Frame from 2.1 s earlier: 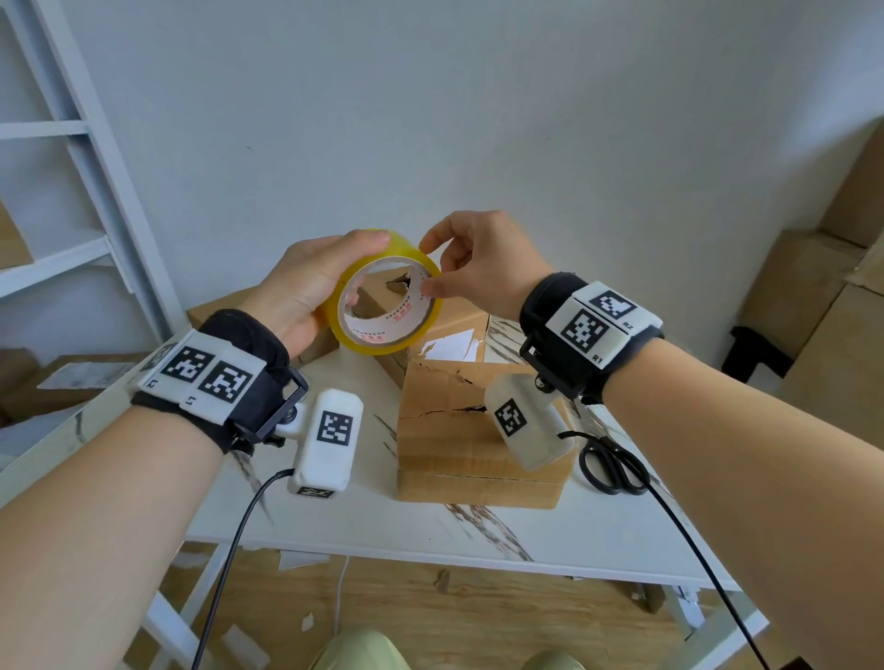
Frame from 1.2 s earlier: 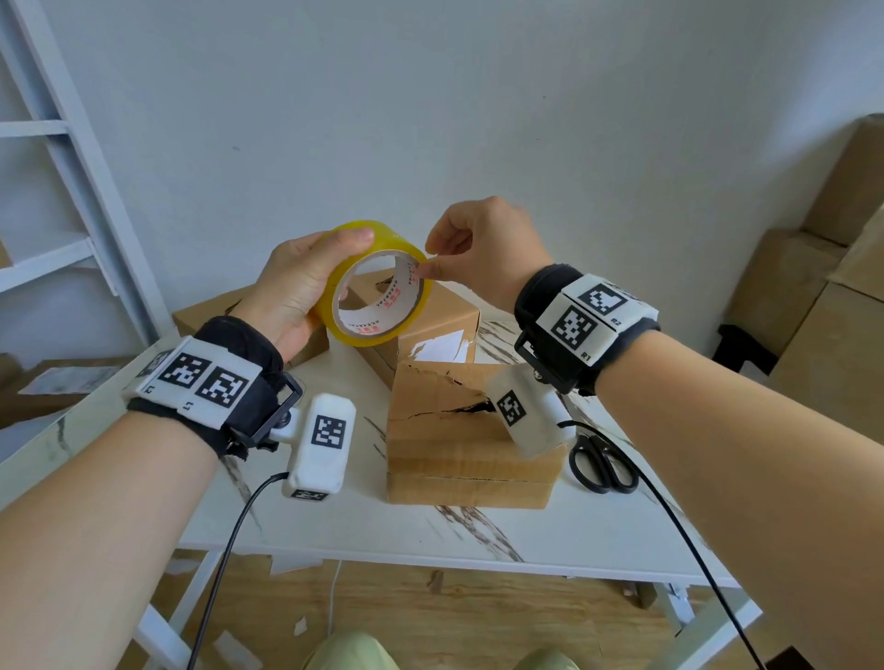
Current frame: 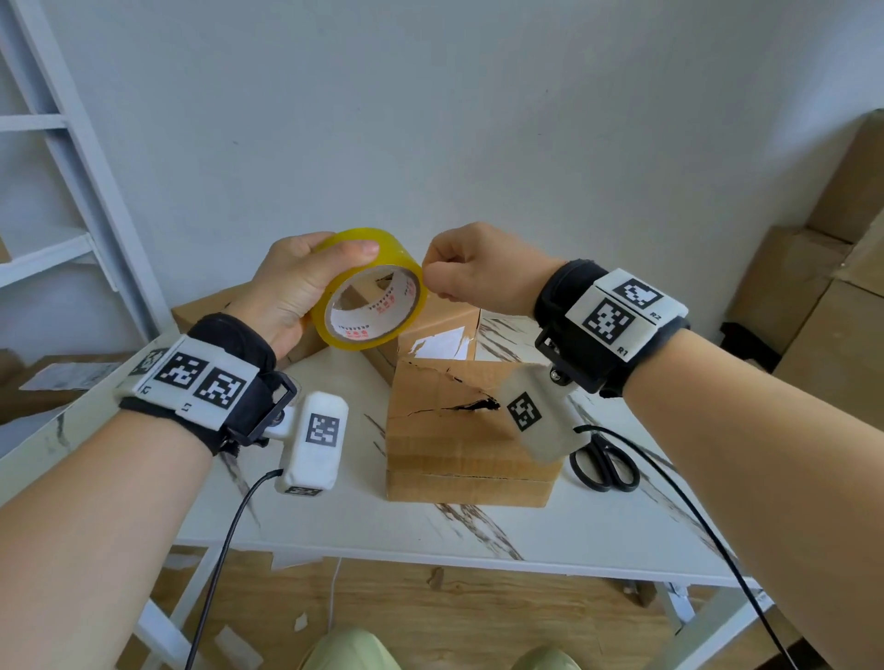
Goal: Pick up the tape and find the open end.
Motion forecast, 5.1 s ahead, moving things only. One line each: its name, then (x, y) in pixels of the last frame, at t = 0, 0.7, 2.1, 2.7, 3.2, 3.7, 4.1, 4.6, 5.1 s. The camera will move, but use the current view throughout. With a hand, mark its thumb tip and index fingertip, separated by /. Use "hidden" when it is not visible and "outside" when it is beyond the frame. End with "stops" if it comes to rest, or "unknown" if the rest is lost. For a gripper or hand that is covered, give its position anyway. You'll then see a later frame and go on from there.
yellow packing tape roll: (369, 289) (377, 276) (375, 275) (374, 296) (371, 294) (382, 276) (389, 277) (387, 278) (379, 276)
left hand: (385, 245)/(386, 243) (371, 226)/(368, 264) (361, 217)/(360, 255) (365, 245)/(339, 271) (382, 250)/(380, 260) (379, 217)/(378, 256) (387, 219)/(387, 238) (393, 221)/(395, 243) (353, 209)/(351, 250)
right hand: (427, 272)/(431, 285) (406, 256)/(430, 251) (415, 252)/(423, 244) (432, 276)/(430, 275) (437, 263)/(446, 280) (424, 261)/(423, 240) (410, 262)/(417, 230) (415, 263)/(415, 231) (422, 240)/(426, 243)

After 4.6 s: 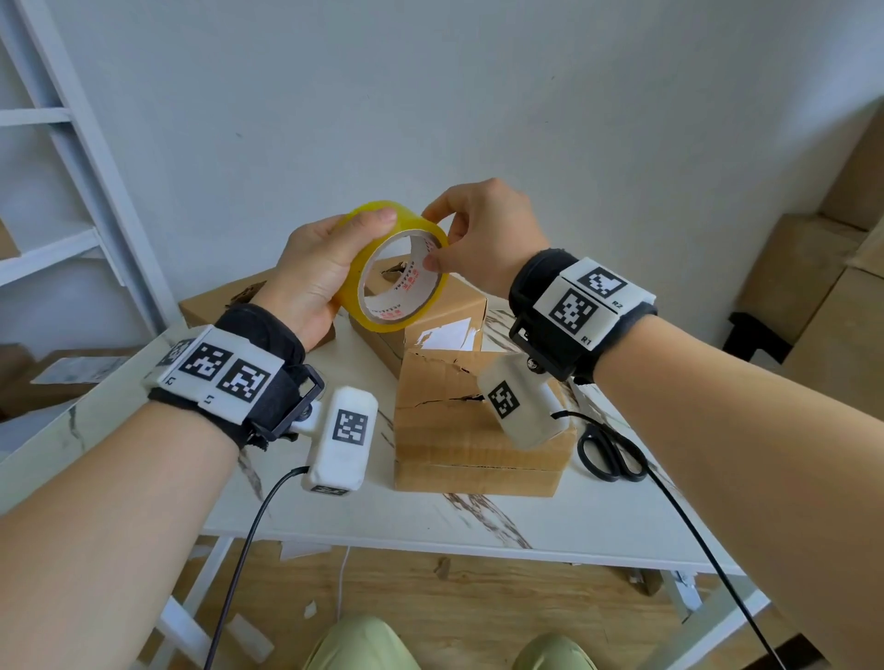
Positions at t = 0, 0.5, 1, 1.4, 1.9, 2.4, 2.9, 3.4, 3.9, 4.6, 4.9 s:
yellow packing tape roll: (394, 268) (386, 267) (381, 266) (370, 265) (365, 300) (365, 295) (363, 301) (389, 305) (348, 307) (353, 297) (336, 339)
left hand: (400, 210)/(402, 232) (359, 199)/(358, 240) (347, 197)/(338, 243) (388, 218)/(373, 240) (420, 276)/(372, 285) (416, 301)/(392, 278) (426, 311)/(375, 299) (418, 236)/(391, 281) (391, 263)/(348, 283) (397, 258)/(361, 272) (412, 303)/(351, 299)
right hand: (422, 253)/(422, 220) (429, 229)/(433, 232) (428, 210)/(431, 232) (435, 210)/(438, 231) (441, 191)/(440, 206) (482, 193)/(476, 199) (409, 284)/(428, 283) (468, 251)/(490, 259) (487, 269)/(484, 278) (458, 265)/(508, 278) (488, 278)/(553, 279)

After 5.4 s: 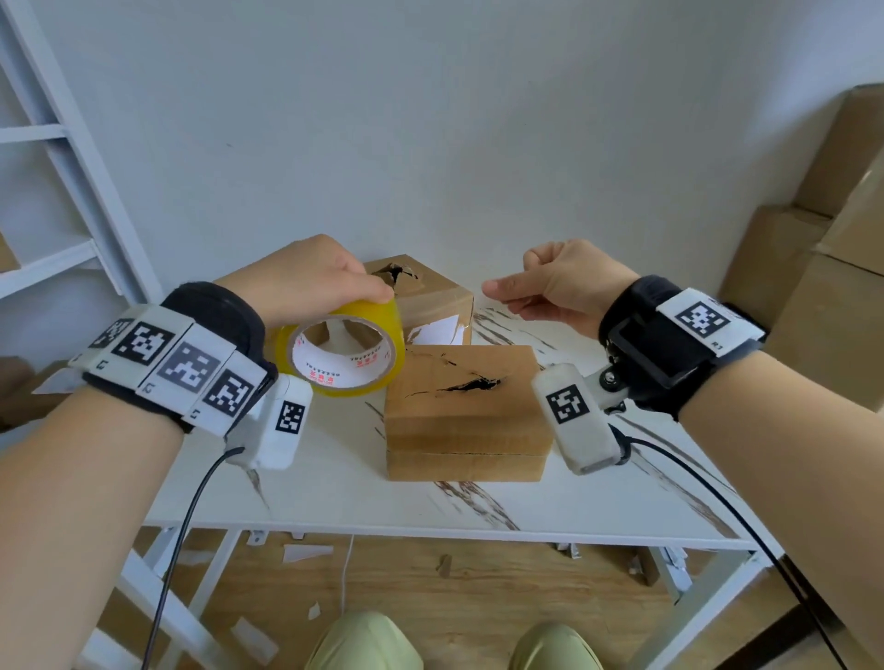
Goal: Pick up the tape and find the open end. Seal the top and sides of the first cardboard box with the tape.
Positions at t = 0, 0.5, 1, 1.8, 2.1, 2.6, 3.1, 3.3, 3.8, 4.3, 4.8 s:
yellow packing tape roll: (341, 345) (323, 373) (311, 373) (311, 395) (318, 403) (324, 414) (332, 408) (340, 410) (347, 408) (348, 411) (347, 415)
cardboard box with slit tear: (467, 412) (467, 412) (467, 412) (467, 412) (467, 412) (467, 412) (483, 408) (489, 408) stops
left hand: (402, 291)/(352, 311) (392, 335)/(337, 336) (400, 334)/(327, 353) (391, 371)/(334, 373) (393, 379)/(337, 379) (398, 383)/(353, 382) (404, 384)/(419, 313) (412, 384)/(431, 319) (417, 383)/(441, 337) stops
right hand: (483, 291)/(545, 271) (514, 330)/(569, 305) (569, 347)/(623, 317) (580, 372)/(631, 342) (578, 379)/(629, 350) (564, 402)/(599, 397) (569, 388)/(612, 394) (571, 383)/(610, 393) (584, 331)/(588, 326) (476, 365)/(503, 328) (528, 334)/(509, 331)

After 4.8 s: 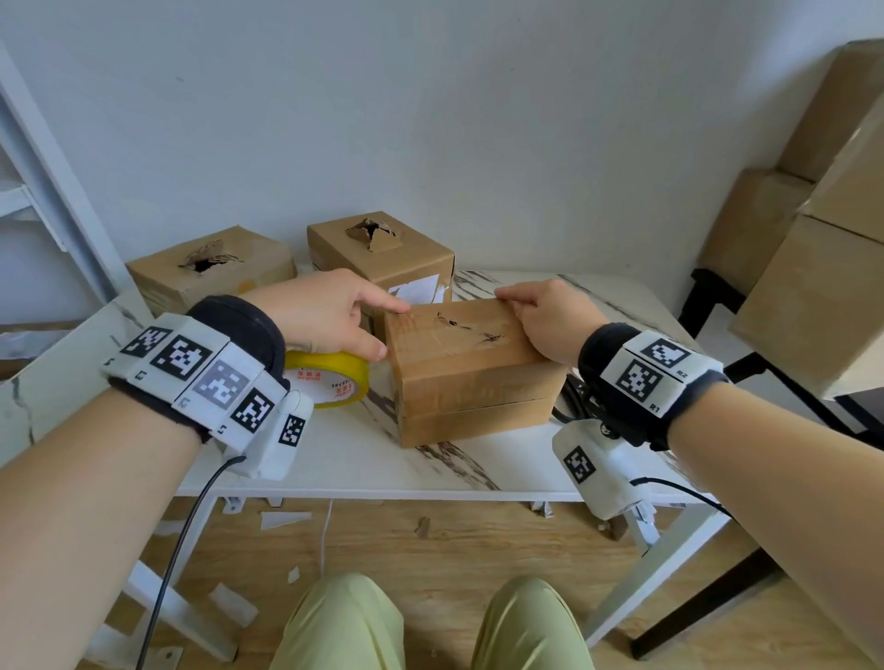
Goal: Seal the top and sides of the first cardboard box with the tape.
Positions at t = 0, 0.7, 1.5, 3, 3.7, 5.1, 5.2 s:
yellow packing tape roll: (320, 377) (321, 378) (304, 352) (256, 291) (362, 316) (329, 296) (278, 302)
cardboard box with slit tear: (474, 370) (473, 372) (441, 362) (398, 308) (469, 321) (466, 322) (475, 314)
left hand: (393, 344)/(418, 297) (396, 347)/(417, 299) (366, 299)/(339, 326) (322, 239)/(281, 263) (415, 265)/(393, 279) (380, 237)/(337, 267) (351, 254)/(313, 278)
right hand: (512, 293)/(491, 291) (414, 339)/(429, 282) (395, 392)/(350, 266) (403, 291)/(407, 227) (502, 315)/(481, 233) (433, 310)/(425, 247) (455, 301)/(444, 238)

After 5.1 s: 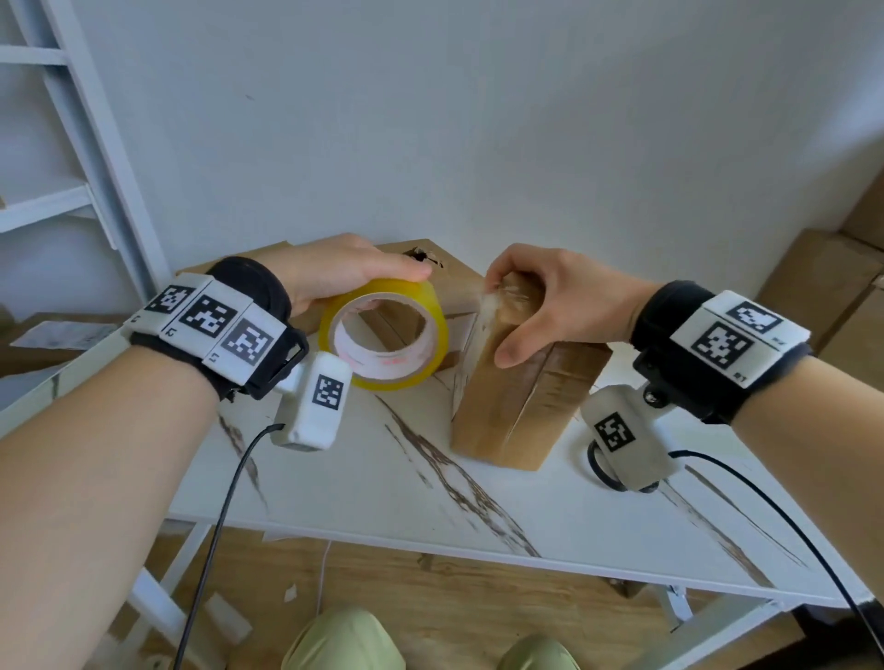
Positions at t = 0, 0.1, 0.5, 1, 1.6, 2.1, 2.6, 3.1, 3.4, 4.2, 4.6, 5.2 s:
yellow packing tape roll: (384, 333) (334, 337) (324, 336) (369, 344) (357, 351) (364, 375) (368, 378) (357, 350) (340, 309) (324, 305) (390, 323) (409, 331)
cardboard box with slit tear: (525, 376) (536, 370) (493, 357) (509, 368) (497, 383) (496, 385) (479, 390) (481, 382) (473, 359) (478, 352) (515, 359) (518, 363)
left hand: (441, 278)/(396, 305) (414, 295)/(368, 312) (392, 295)/(363, 310) (435, 294)/(394, 326) (422, 321)/(379, 328) (430, 343)/(388, 352) (428, 334)/(394, 348) (409, 291)/(367, 322) (395, 247)/(369, 274) (395, 256)/(362, 268) (453, 277)/(434, 289) (470, 282)/(440, 301)
right hand: (491, 359)/(484, 291) (517, 355)/(505, 284) (525, 348)/(498, 254) (571, 387)/(532, 283) (569, 429)/(530, 337) (520, 390)/(507, 287) (419, 418)/(408, 326) (431, 390)/(399, 308) (431, 359)/(426, 275) (503, 370)/(477, 247) (556, 381)/(514, 284) (465, 330)/(489, 259)

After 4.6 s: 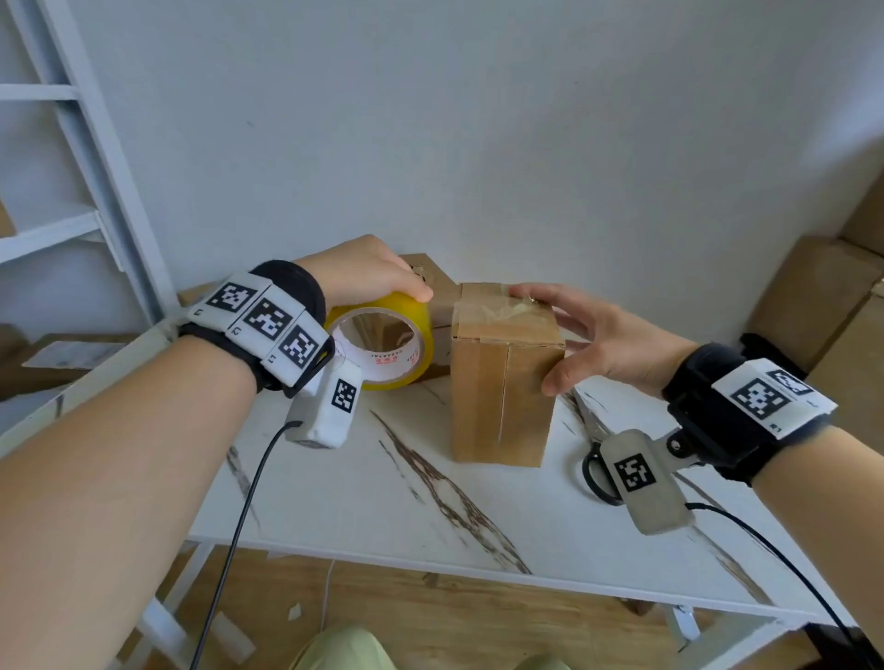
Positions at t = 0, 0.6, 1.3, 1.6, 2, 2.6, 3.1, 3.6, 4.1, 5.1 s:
yellow packing tape roll: (380, 340) (399, 347) (421, 349) (416, 354) (422, 362) (441, 368) (444, 372) (441, 381) (422, 347) (389, 365)
cardboard box with slit tear: (503, 373) (507, 377) (524, 382) (540, 380) (550, 376) (575, 369) (572, 367) (567, 367) (526, 390) (491, 390)
left hand: (440, 293)/(423, 304) (458, 298)/(430, 317) (461, 281)/(447, 322) (459, 294)/(438, 325) (470, 299)/(431, 336) (496, 323)/(439, 317) (500, 330)/(449, 339) (494, 343)/(449, 351) (483, 319)/(440, 320) (438, 330)/(395, 320)
right hand: (542, 395)/(501, 299) (451, 345)/(478, 274) (482, 370)/(473, 286) (515, 368)/(493, 283) (541, 367)/(512, 287) (609, 346)/(567, 281) (611, 339)/(568, 279) (567, 292)/(568, 285) (560, 349)/(550, 326) (531, 321)/(545, 332)

